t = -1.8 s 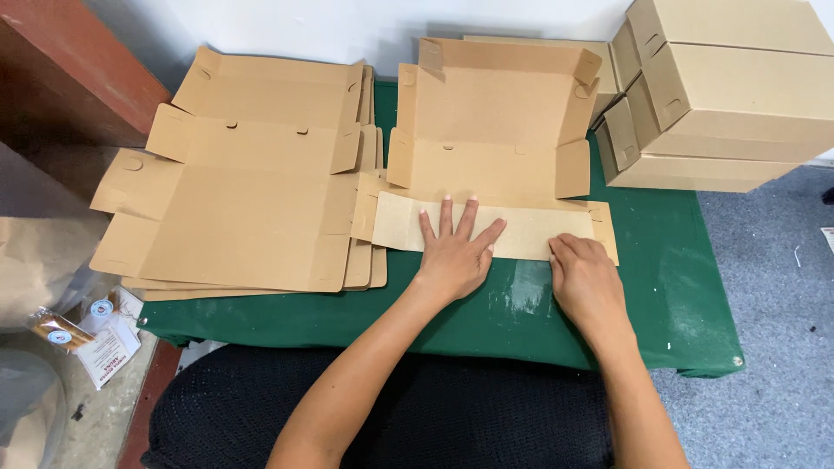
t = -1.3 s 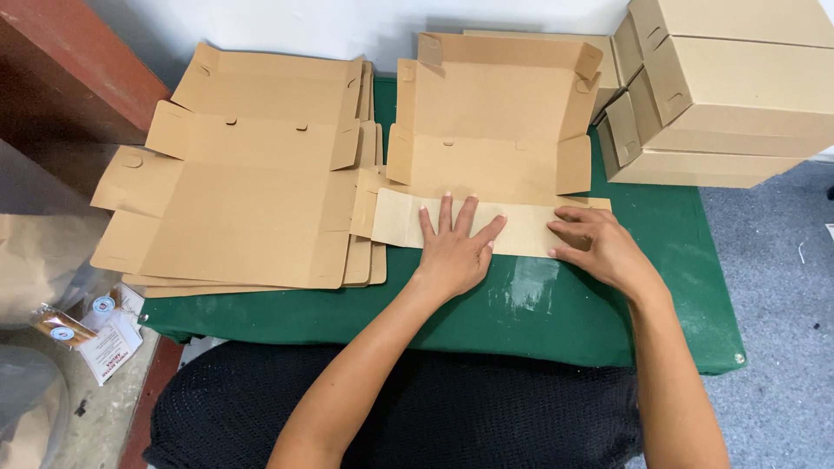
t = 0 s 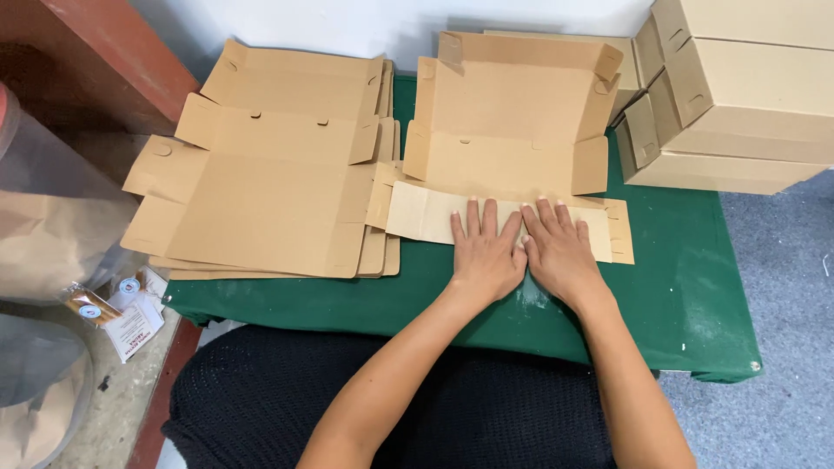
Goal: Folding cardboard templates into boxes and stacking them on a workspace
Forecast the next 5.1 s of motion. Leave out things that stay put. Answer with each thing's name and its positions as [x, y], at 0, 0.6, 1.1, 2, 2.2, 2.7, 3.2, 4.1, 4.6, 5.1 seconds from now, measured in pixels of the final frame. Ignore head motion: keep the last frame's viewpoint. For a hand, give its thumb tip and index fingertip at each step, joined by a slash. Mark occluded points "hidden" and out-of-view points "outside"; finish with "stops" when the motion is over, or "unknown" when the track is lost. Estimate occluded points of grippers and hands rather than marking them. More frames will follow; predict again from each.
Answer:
left hand: [519, 252]/[516, 218] [465, 241]/[441, 209] [471, 242]/[445, 209] [522, 247]/[514, 214] [522, 246]/[510, 215] [523, 248]/[501, 212] [521, 248]/[500, 211] [521, 250]/[504, 213] [506, 248]/[500, 215] [473, 249]/[448, 210]
right hand: [525, 240]/[524, 211] [524, 239]/[525, 210] [523, 238]/[525, 210] [547, 261]/[558, 238] [545, 232]/[557, 213] [544, 260]/[560, 245] [543, 243]/[558, 219] [530, 249]/[562, 215] [522, 243]/[535, 212] [523, 243]/[534, 214]

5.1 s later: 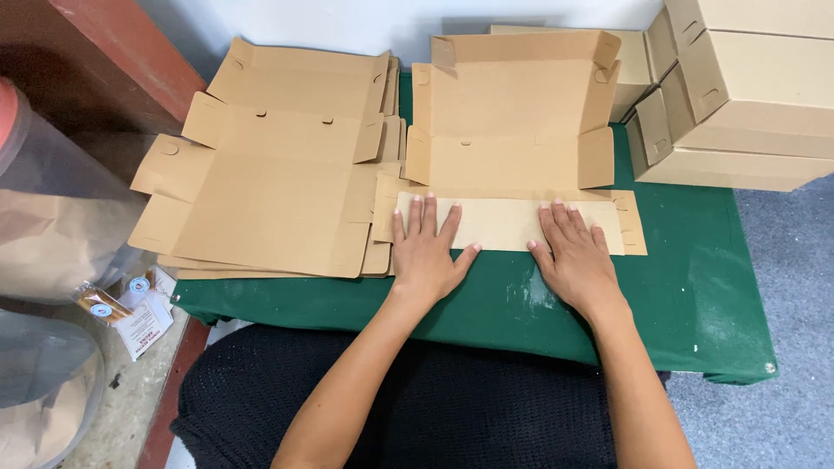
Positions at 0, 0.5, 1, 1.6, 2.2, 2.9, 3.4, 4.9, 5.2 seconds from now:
brown cardboard box template: [509, 147] [516, 172] [521, 200] [522, 187] [518, 185] [513, 185] [513, 184] [519, 190] [519, 188]
left hand: [479, 246]/[454, 207] [458, 279]/[457, 228] [453, 256]/[440, 237] [452, 192]/[425, 180] [439, 196]/[462, 182] [517, 242]/[528, 212] [516, 243]/[528, 213] [516, 252]/[511, 213] [499, 247]/[506, 217]
right hand: [530, 241]/[542, 211] [537, 271]/[543, 241] [557, 271]/[561, 269] [590, 210]/[647, 212] [573, 213]/[585, 197] [567, 260]/[569, 243] [565, 221]/[569, 200] [521, 237]/[526, 200] [520, 219]/[518, 197]

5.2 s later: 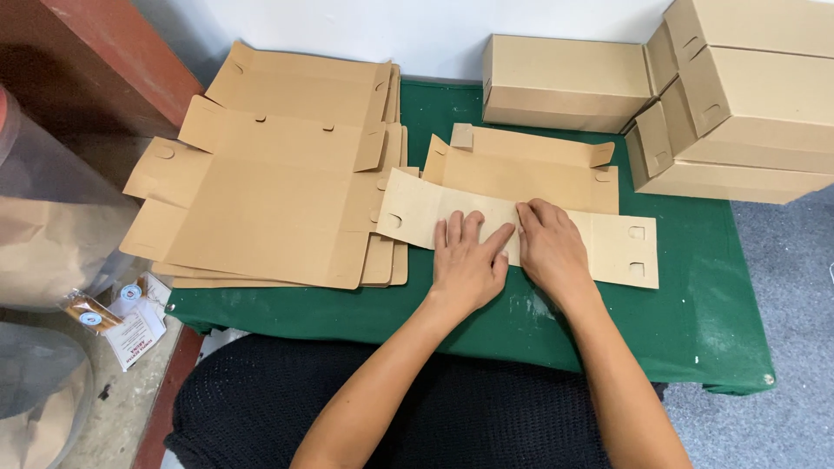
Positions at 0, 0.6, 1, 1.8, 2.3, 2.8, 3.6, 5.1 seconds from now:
left hand: [502, 258]/[508, 228] [455, 255]/[471, 252] [470, 247]/[467, 216] [488, 240]/[471, 204] [459, 274]/[444, 243] [471, 231]/[470, 202] [467, 223]/[472, 203] [506, 250]/[468, 208]
right hand: [522, 229]/[519, 207] [458, 208]/[445, 197] [525, 224]/[514, 209] [509, 232]/[511, 211] [509, 230]/[511, 209] [513, 240]/[513, 213] [460, 246]/[493, 209] [534, 246]/[545, 219]

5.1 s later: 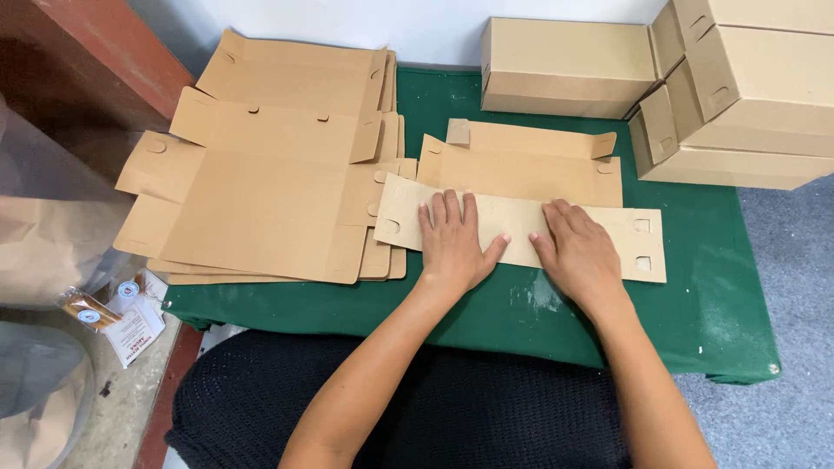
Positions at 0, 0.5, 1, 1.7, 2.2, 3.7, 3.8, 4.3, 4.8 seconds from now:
brown cardboard box template: [520, 197] [525, 211] [527, 213] [526, 217] [522, 231] stops
left hand: [505, 240]/[466, 197] [511, 253]/[470, 210] [491, 202]/[484, 172] [464, 180]/[458, 124] [451, 166]/[454, 169] [529, 225]/[529, 191] stops
right hand: [534, 236]/[545, 207] [520, 182]/[528, 150] [580, 173]/[577, 140] [603, 184]/[596, 179] [603, 196]/[602, 196] [585, 207]/[595, 195] [572, 207]/[575, 191] [562, 204]/[550, 186] [570, 205]/[561, 188]

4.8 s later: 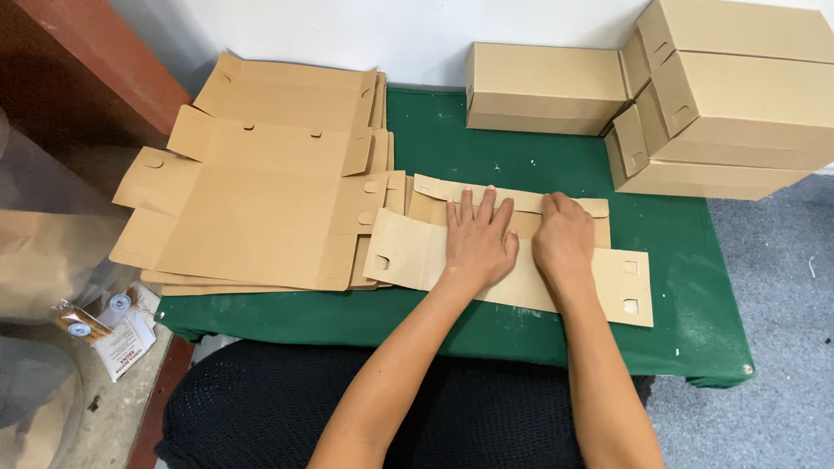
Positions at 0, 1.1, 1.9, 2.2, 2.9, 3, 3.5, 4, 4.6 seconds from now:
left hand: [513, 236]/[509, 203] [457, 208]/[439, 182] [526, 239]/[507, 196] [527, 240]/[507, 197] [527, 240]/[507, 197] [527, 238]/[508, 195] [507, 224]/[511, 198] [482, 279]/[475, 233] [489, 228]/[483, 189]
right hand: [552, 217]/[544, 201] [527, 211]/[516, 195] [546, 230]/[559, 208] [553, 290]/[565, 271] [547, 276]/[562, 257] [546, 283]/[559, 261] [515, 217]/[524, 193] stops

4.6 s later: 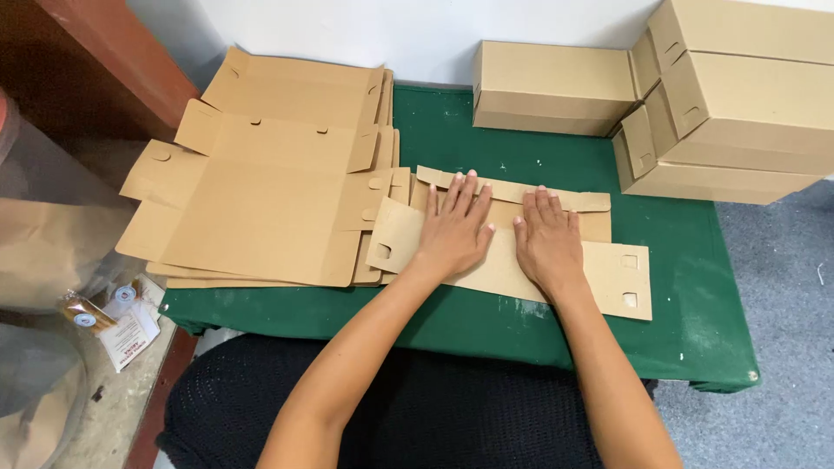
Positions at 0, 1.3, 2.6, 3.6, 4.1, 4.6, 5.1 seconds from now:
brown cardboard box template: [512, 240] [538, 169] [453, 162] [452, 184] stops
left hand: [493, 227]/[488, 188] [390, 99]/[415, 96] [315, 189]/[316, 175] [515, 331]/[516, 258] [512, 265]/[527, 248] [511, 272]/[522, 252] [511, 274]/[522, 253]
right hand: [519, 217]/[527, 197] [558, 265]/[551, 255] [577, 238]/[596, 200] [563, 267]/[555, 264] [550, 247]/[554, 243] [575, 264]/[572, 258] [533, 263]/[537, 259]

